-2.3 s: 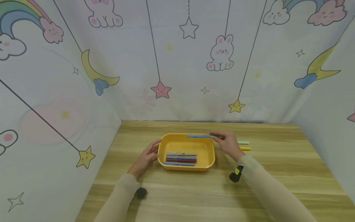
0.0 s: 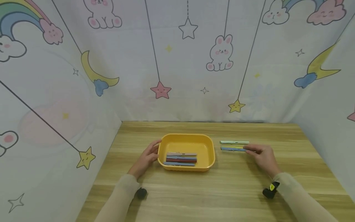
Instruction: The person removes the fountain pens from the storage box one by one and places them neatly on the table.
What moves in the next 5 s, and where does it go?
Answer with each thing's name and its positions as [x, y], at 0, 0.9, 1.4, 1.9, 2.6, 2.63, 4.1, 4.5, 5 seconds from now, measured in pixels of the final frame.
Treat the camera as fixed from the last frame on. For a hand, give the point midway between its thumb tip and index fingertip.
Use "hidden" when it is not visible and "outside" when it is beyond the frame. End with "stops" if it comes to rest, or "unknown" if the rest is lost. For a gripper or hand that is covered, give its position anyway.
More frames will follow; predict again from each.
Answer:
right hand: [240, 148] [240, 151] [240, 153] [240, 154] [240, 154] [240, 154] [233, 146] [224, 144] [210, 137]

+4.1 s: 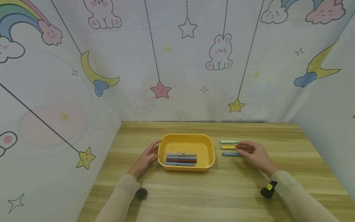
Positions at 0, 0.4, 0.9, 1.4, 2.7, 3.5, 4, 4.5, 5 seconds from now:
right hand: [233, 146] [223, 143] [210, 136] [196, 136] [182, 149] stops

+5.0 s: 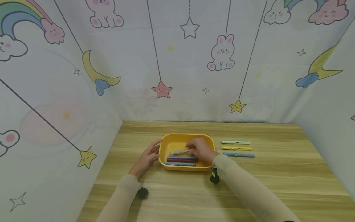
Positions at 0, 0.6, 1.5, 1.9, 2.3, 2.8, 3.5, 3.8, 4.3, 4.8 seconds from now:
pale pink fountain pen: [185, 152] [184, 146] [190, 138] [194, 139] [201, 140] [211, 140] [221, 143] [227, 145] [235, 149] [239, 156]
right hand: [184, 149] [184, 145] [192, 138] [197, 138] [204, 139] [214, 140] [223, 143] [229, 144] [238, 149] [240, 155]

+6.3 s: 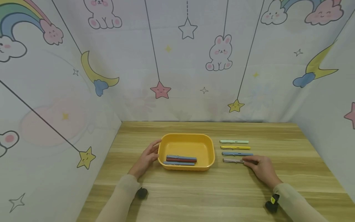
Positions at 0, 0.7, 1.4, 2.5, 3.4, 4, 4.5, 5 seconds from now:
right hand: [239, 160] [239, 159] [238, 153] [212, 138] [191, 138] [183, 144] [181, 152] [180, 154]

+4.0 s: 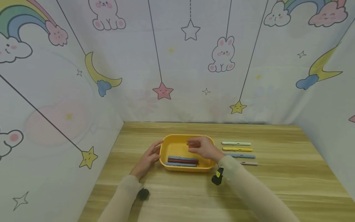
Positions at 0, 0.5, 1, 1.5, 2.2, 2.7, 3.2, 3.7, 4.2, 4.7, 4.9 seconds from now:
blue fountain pen with dark barrel: [183, 158] [183, 158] [183, 158] [184, 158] [185, 157] [187, 154] [188, 144] [195, 143] [208, 143] [219, 143] [224, 145]
right hand: [185, 145] [182, 152] [182, 155] [182, 156] [184, 155] [185, 149] [188, 142] [195, 142] [208, 142] [219, 142] [224, 144]

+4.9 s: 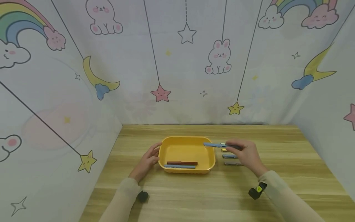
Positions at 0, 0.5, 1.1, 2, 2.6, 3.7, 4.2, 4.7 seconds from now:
blue fountain pen with dark barrel: [222, 146] [232, 150] [241, 160] [242, 170] stops
right hand: [222, 145] [232, 149] [240, 158] [241, 168] [241, 170] [241, 169] [242, 164] [235, 157]

